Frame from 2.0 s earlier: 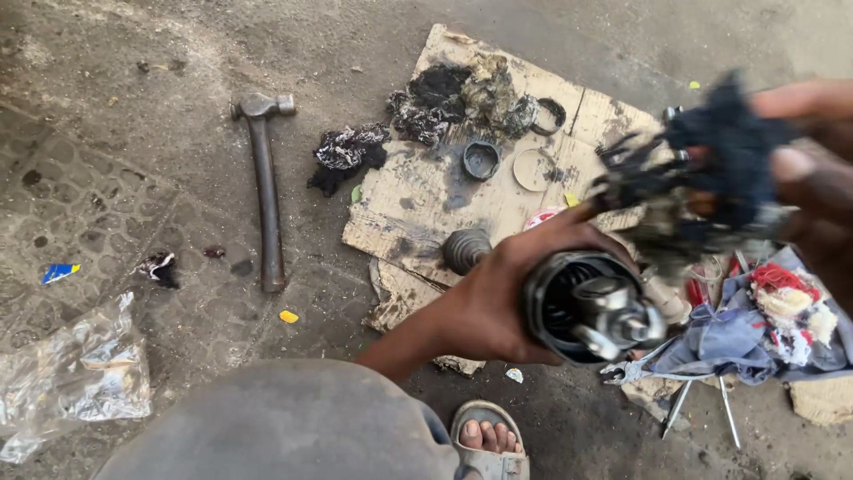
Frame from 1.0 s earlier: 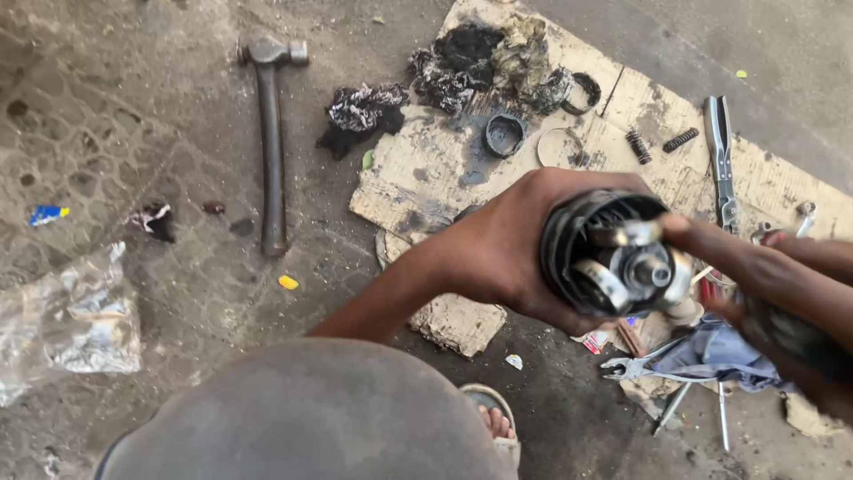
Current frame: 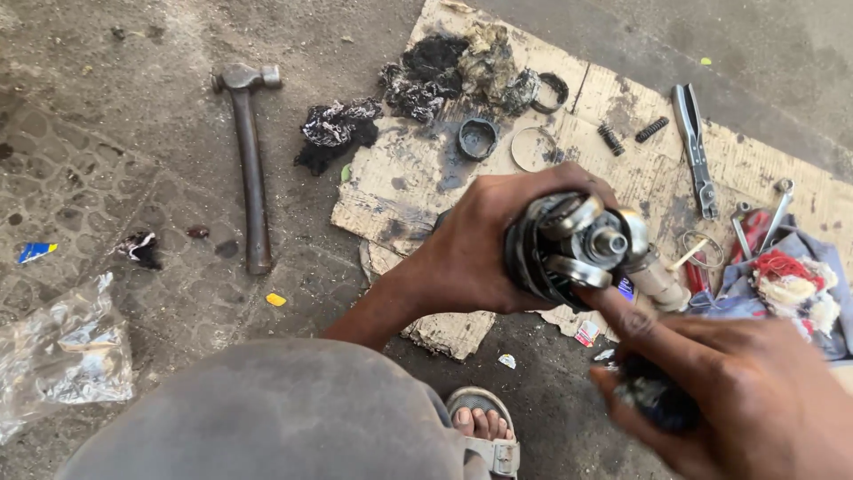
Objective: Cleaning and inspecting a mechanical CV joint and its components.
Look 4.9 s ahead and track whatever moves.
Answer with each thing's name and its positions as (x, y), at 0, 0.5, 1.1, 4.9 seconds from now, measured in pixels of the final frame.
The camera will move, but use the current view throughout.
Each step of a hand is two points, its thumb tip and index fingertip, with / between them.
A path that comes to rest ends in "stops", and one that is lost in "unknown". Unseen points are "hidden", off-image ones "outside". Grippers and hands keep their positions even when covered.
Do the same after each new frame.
CV axle with tripod joint and rubber boots: (570, 248) (559, 234) (499, 152) (557, 191)
dark blue cleaning rag: (656, 393) (793, 404) (677, 337) (693, 181)
left hand: (584, 301)/(607, 211) (595, 289)/(584, 186) (560, 204)/(505, 102) (595, 256)/(584, 147)
right hand: (615, 378)/(598, 307) (753, 359)/(633, 279) (747, 323)/(743, 235) (786, 143)/(784, 119)

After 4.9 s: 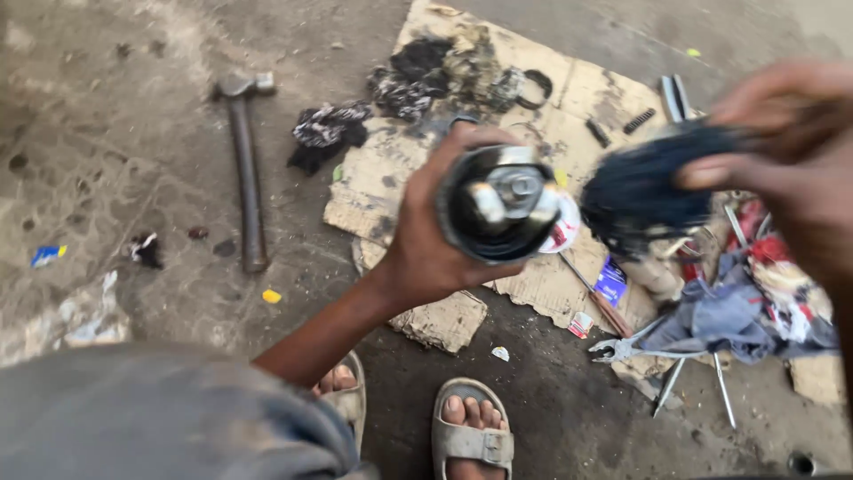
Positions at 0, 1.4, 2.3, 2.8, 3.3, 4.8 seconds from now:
CV axle with tripod joint and rubber boots: (500, 204) (533, 185) (528, 173) (553, 217) (550, 145) (579, 176)
dark blue cleaning rag: (653, 189) (679, 125) (578, 256) (593, 309) (581, 197) (614, 218)
left hand: (541, 266)/(522, 162) (552, 264)/(530, 128) (548, 249)/(561, 121) (514, 294)/(608, 195) (598, 194)/(552, 112) (608, 213)/(581, 146)
right hand: (735, 149)/(734, 127) (657, 197)/(674, 141) (575, 315)/(547, 209) (645, 288)/(575, 249) (571, 226)/(573, 257) (598, 234)/(599, 267)

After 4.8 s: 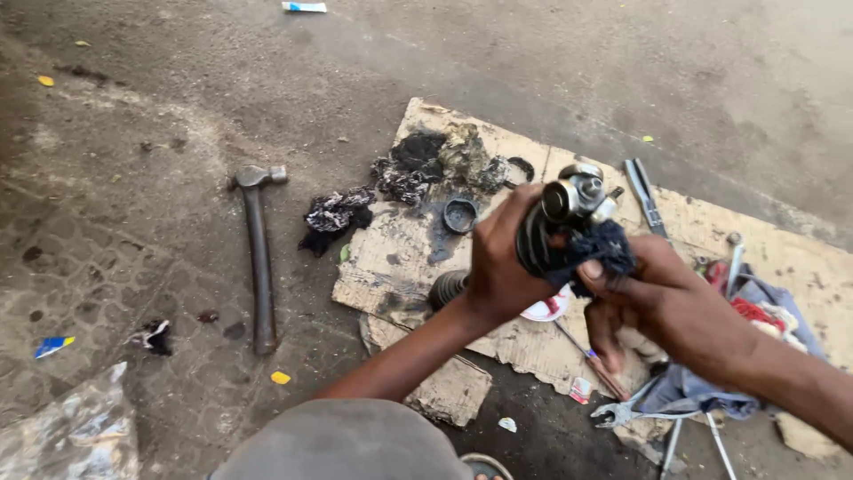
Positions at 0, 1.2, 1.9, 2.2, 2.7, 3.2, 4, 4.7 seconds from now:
CV axle with tripod joint and rubber boots: (562, 220) (506, 270) (537, 251) (535, 271) (532, 272) (549, 279) (534, 227) (576, 180)
dark blue cleaning rag: (597, 253) (767, 233) (711, 277) (697, 384) (627, 352) (610, 366) (583, 371) (629, 341)
left hand: (592, 249)/(560, 195) (523, 331)/(527, 235) (551, 304)/(532, 193) (564, 318)/(562, 230) (565, 307)/(542, 223) (573, 305)/(560, 224) (534, 238)/(507, 189) (545, 244)/(494, 192)
right hand: (586, 268)/(591, 297) (777, 138)/(754, 174) (675, 294)/(688, 266) (651, 404)/(585, 330) (591, 359)/(545, 285) (590, 382)/(566, 324) (536, 383)/(496, 271) (572, 292)/(568, 221)

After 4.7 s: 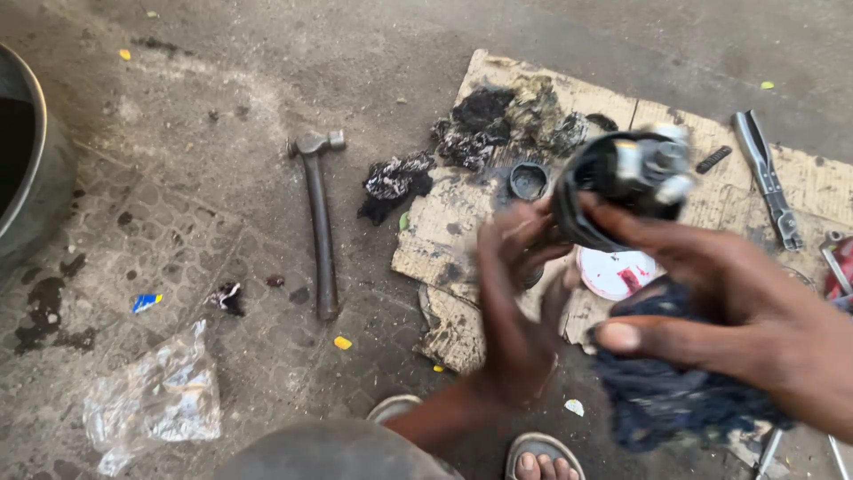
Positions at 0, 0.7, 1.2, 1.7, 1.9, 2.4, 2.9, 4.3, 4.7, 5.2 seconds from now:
CV axle with tripod joint and rubber boots: (622, 189) (607, 204) (592, 170) (534, 139) (460, 160) (406, 309) (389, 297) (564, 256) (626, 280) (615, 295)
dark blue cleaning rag: (680, 380) (650, 406) (640, 390) (768, 376) (748, 255) (586, 140) (540, 119) (695, 277) outside (848, 372)
left hand: (576, 267)/(518, 205) (662, 271)/(608, 175) (618, 227)/(533, 155) (571, 186)/(483, 122) (510, 201)/(422, 136) (470, 309)/(406, 247) (452, 285)/(389, 228) (607, 320)/(572, 212) (647, 342)/(616, 241) (633, 367)/(626, 260)
right hand: (610, 319)/(618, 230) (585, 345)/(592, 252) (581, 348)/(581, 222) (690, 422)/(657, 280) (703, 282)/(691, 195) (576, 135)/(541, 112) (541, 101)/(519, 109) (677, 252)/(708, 235) (826, 249)/(801, 244) (746, 361)/(719, 313)

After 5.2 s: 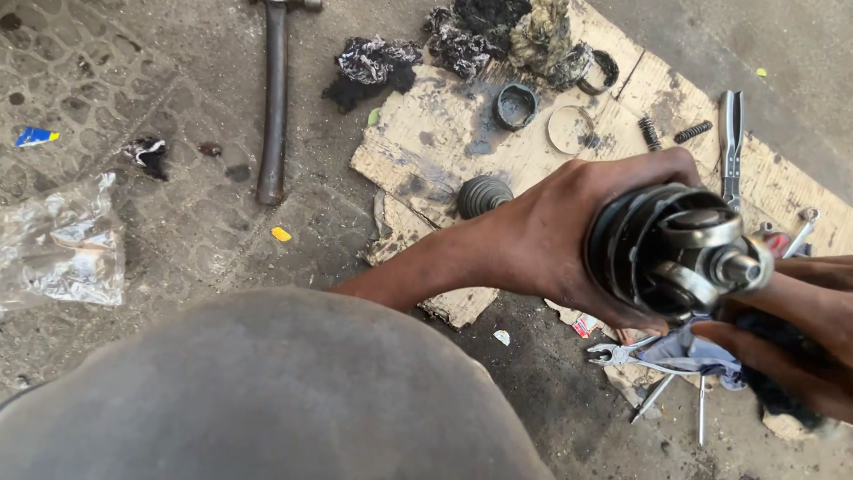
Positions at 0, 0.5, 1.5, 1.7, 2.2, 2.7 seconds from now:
CV axle with tripod joint and rubber boots: (669, 256) (667, 280) (657, 180) (675, 163) (745, 150) (666, 167)
dark blue cleaning rag: (786, 367) (781, 413) (640, 390) (640, 386) (667, 408) (689, 424)
left hand: (659, 333)/(700, 221) (613, 342)/(707, 248) (664, 250)/(694, 133) (703, 227)/(696, 108) (650, 369)/(642, 174) (639, 221)/(591, 66)
right hand: (701, 339)/(692, 292) (690, 355)/(665, 293) (571, 359)/(581, 206) (573, 340)/(576, 196) (640, 284)/(634, 178) (619, 319)/(612, 203)

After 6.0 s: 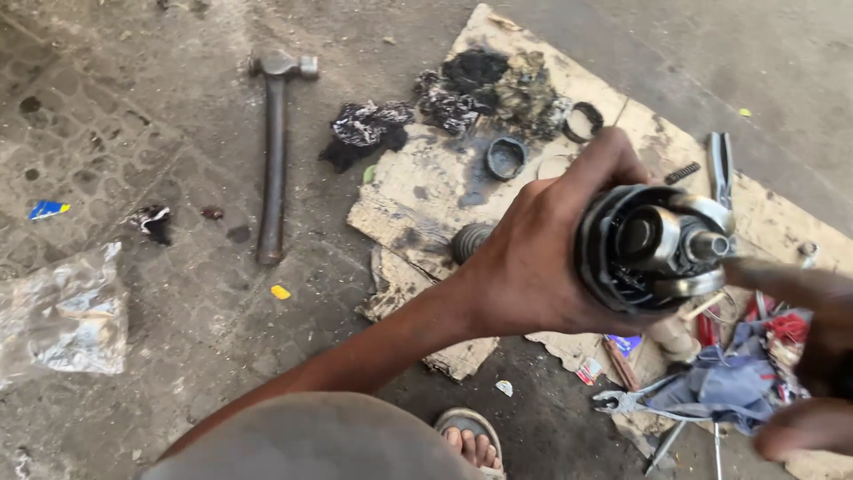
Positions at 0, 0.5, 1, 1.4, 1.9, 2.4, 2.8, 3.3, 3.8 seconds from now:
CV axle with tripod joint and rubber boots: (650, 249) (654, 256) (644, 239) (637, 224) (639, 206) (465, 265) (380, 195) (454, 144) (569, 171)
dark blue cleaning rag: hidden (732, 419) (727, 446) (769, 429) (821, 463) (632, 198) (642, 169) (656, 130) (738, 286)
left hand: (669, 320)/(648, 195) (673, 309)/(674, 207) (671, 292)/(657, 188) (665, 282)/(647, 164) (677, 266)/(647, 152) (539, 298)/(476, 192) (480, 197)/(389, 121) (517, 195)/(458, 98) (605, 227)/(560, 110)

